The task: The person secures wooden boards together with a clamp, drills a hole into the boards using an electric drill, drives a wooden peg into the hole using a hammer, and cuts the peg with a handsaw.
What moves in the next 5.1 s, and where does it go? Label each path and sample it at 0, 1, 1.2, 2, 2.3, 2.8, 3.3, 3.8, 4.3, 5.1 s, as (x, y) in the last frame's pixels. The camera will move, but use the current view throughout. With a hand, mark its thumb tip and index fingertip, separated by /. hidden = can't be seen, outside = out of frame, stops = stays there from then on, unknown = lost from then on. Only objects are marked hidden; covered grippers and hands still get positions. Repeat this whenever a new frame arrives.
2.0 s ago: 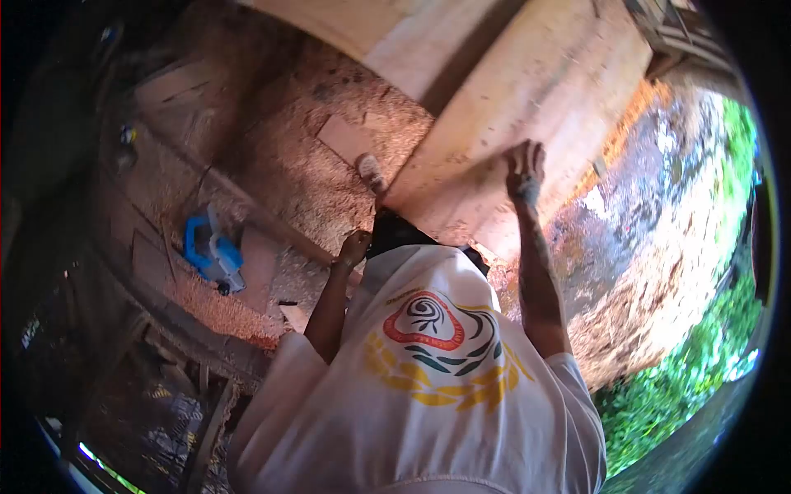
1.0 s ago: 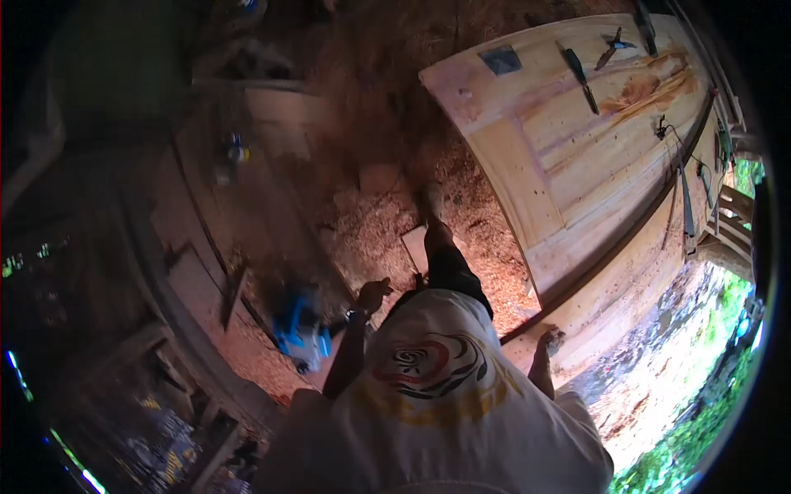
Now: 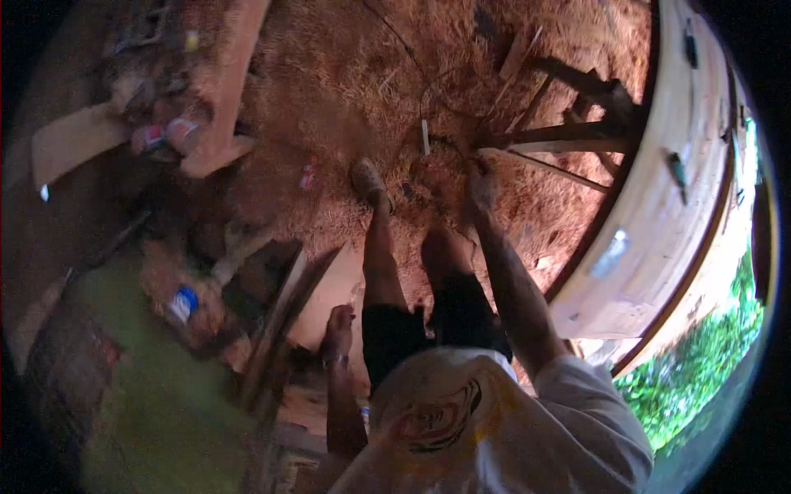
white power strip: (425, 136) (395, 191) (396, 193) outside hidden hidden hidden hidden hidden hidden
black plug with cord: hidden hidden hidden (582, 245) (512, 365) (671, 261) (675, 170) (675, 170) (675, 170) hidden
left hand: (344, 310)/(349, 307) (408, 200)/(391, 207) (416, 206)/(394, 210) outside unknown
right hand: (477, 168)/(476, 165) (406, 239)/(403, 213) (432, 271)/(433, 252) (608, 286)/(609, 279) (522, 371)/(525, 362) (687, 258)/(693, 263) (703, 74)/(705, 82) unknown

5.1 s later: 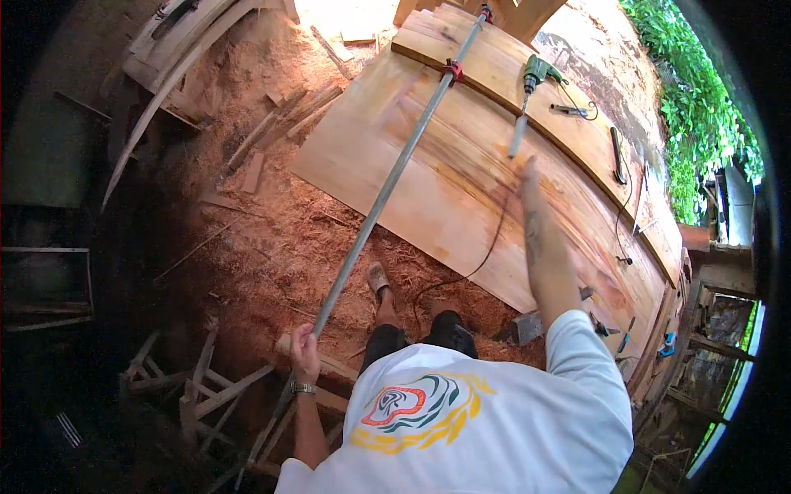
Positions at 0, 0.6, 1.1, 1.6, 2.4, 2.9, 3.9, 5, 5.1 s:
white power strip: (517, 136) (501, 175) stops
left hand: (315, 336)/(310, 325) (313, 360)/(299, 352) (304, 379)/(292, 370) (302, 386)/(299, 381) (220, 326)/(223, 325) (177, 270)/(177, 272) (301, 35)/(301, 39) (439, 21)/(437, 24) (438, 23)/(436, 25)
right hand: (532, 154)/(518, 161) (477, 218)/(490, 202) (455, 307)/(467, 302) (337, 337)/(330, 335) (327, 322)/(330, 331) (331, 309)/(339, 322) (390, 166)/(393, 181) (415, 81)/(412, 92) (426, 73)/(423, 82)

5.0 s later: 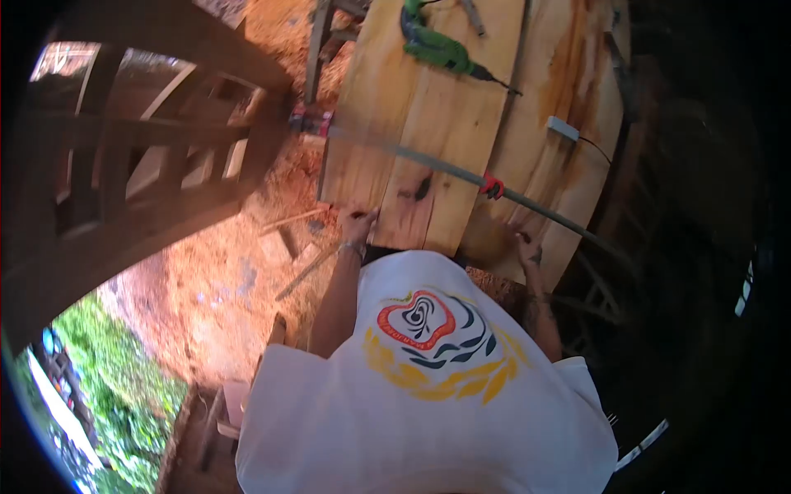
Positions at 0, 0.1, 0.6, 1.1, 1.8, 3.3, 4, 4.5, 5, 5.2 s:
left hand: (379, 210)/(373, 207) (379, 209)/(372, 208) (383, 212)/(368, 211) (382, 214)/(364, 213) (382, 221)/(366, 216) (495, 196)/(483, 185) (470, 213)/(484, 205) (415, 151)/(392, 106) (332, 204)/(327, 192) (333, 207)/(344, 199)
right hand: (517, 233)/(521, 231) (515, 226)/(517, 225) (488, 84)/(491, 85) (452, 10)/outside outside (431, 208)/(429, 194) (493, 249)/(482, 246) (459, 193)/(450, 195) (497, 104)/(498, 105) (506, 88)/(510, 93)

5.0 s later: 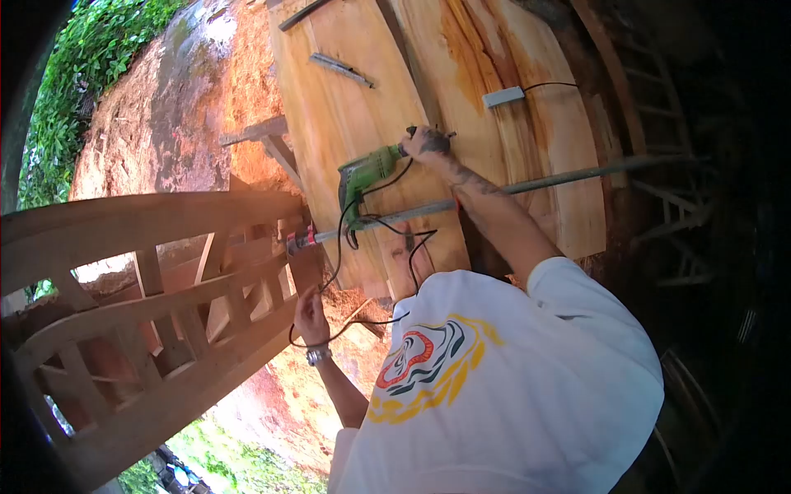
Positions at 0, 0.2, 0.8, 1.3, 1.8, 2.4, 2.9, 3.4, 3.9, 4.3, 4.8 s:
white power strip: (503, 96) (503, 96) (513, 91) (530, 149) (518, 144) (518, 145) (521, 145) (517, 146) (520, 143) (520, 142) (529, 151)
left hand: (317, 296)/(314, 289) (319, 298)/(326, 289) (393, 281)/(396, 284) (397, 280)/(398, 282) (399, 287)/(399, 288) (408, 275)/(401, 278) (406, 270)/(401, 275) (409, 264)/(403, 270) (407, 264)/(404, 268) (405, 225)/(402, 212) (366, 196)/(360, 201)
right hand: (410, 138)/(415, 136) (409, 118)/(418, 117) (491, 107)/(488, 90) (503, 154)/(501, 149) (528, 148)/(525, 138) (525, 136)/(531, 137) (530, 140)/(531, 145) (525, 137)/(532, 139) (520, 142)/(526, 138) (515, 139)/(520, 140) (497, 175)/(502, 174)

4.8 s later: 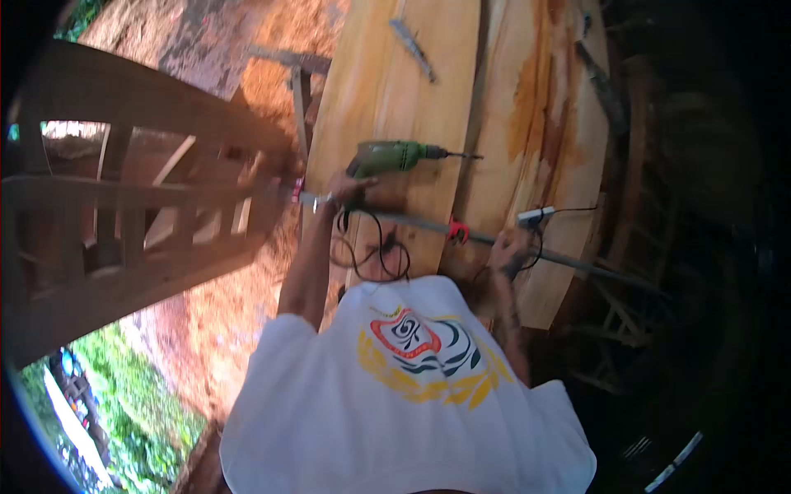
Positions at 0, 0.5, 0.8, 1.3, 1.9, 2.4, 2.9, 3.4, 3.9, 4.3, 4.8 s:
green electric drill: (386, 157) (431, 190) (465, 236) (477, 245) (488, 231) (481, 223) (477, 226) (492, 230) (501, 230) (484, 212) (441, 201)
clamped wooden boards: (402, 111) (402, 111) (402, 111) (402, 111) (384, 132) (361, 125) (361, 131) (356, 140) (329, 154) (301, 164) (301, 164)
long pipe clamp with red jaws: (476, 237) (476, 237) (476, 237) (476, 237) (424, 218) (402, 216) (394, 213) (374, 209) (365, 211) (356, 210) (356, 210)
left hand: (373, 182)/(363, 181) (419, 229)/(405, 210) (438, 283)/(440, 257) (304, 244)/(310, 246) (282, 229)/(293, 228) (274, 226)/(288, 222) (301, 242)/(313, 242) (303, 246)/(305, 249) (279, 246)/(296, 240) (271, 260)/(286, 249) (272, 248)/(295, 236)
right hand: (506, 230)/(510, 230) (420, 227)/(415, 232) (454, 251)/(438, 248) (455, 269)/(451, 263) (462, 260)/(462, 254) (453, 258)/(461, 248) (450, 264)/(457, 255) (474, 265)/(475, 262) (487, 266)/(482, 262) (468, 247)/(470, 249) (418, 264)/(423, 250)

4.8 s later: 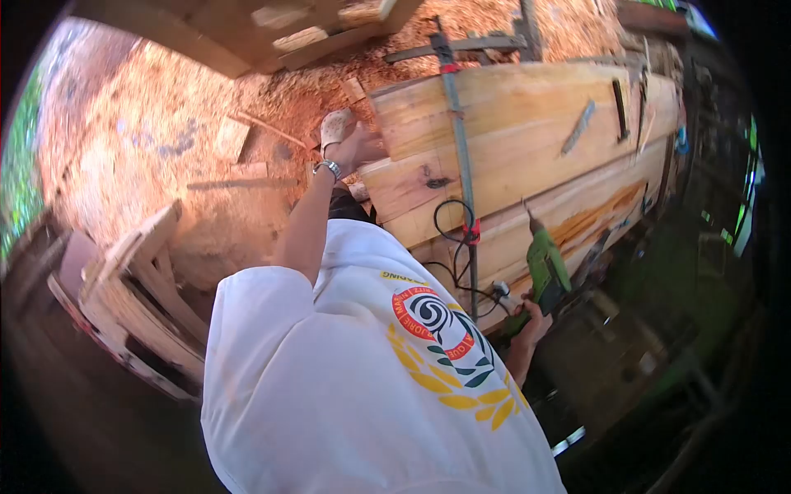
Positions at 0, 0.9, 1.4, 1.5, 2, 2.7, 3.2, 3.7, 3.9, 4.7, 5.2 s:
green electric drill: (546, 268) (488, 236) (490, 234) (493, 233) (499, 229) (500, 229) (499, 231) (494, 233) (497, 227) (496, 225) (483, 222)
left hand: (362, 123)/(385, 135) (513, 275)/(525, 251) (509, 267)/(519, 246) (510, 264)/(519, 243) (519, 248)/(524, 231) (518, 245)/(524, 229) (519, 248)/(526, 230) (512, 248)/(519, 228) (511, 242)/(520, 221) (517, 240)/(519, 218) (470, 146)/(463, 135)
right hand: (530, 301)/(531, 292) (488, 290)/(494, 269) (495, 283)/(501, 270) (498, 278)/(503, 263) (502, 275)/(506, 265) (508, 269)/(513, 258) (503, 275)/(511, 256) (505, 272)/(510, 262) (510, 268)/(515, 258) (497, 269)/(511, 258) (503, 272)/(512, 253)

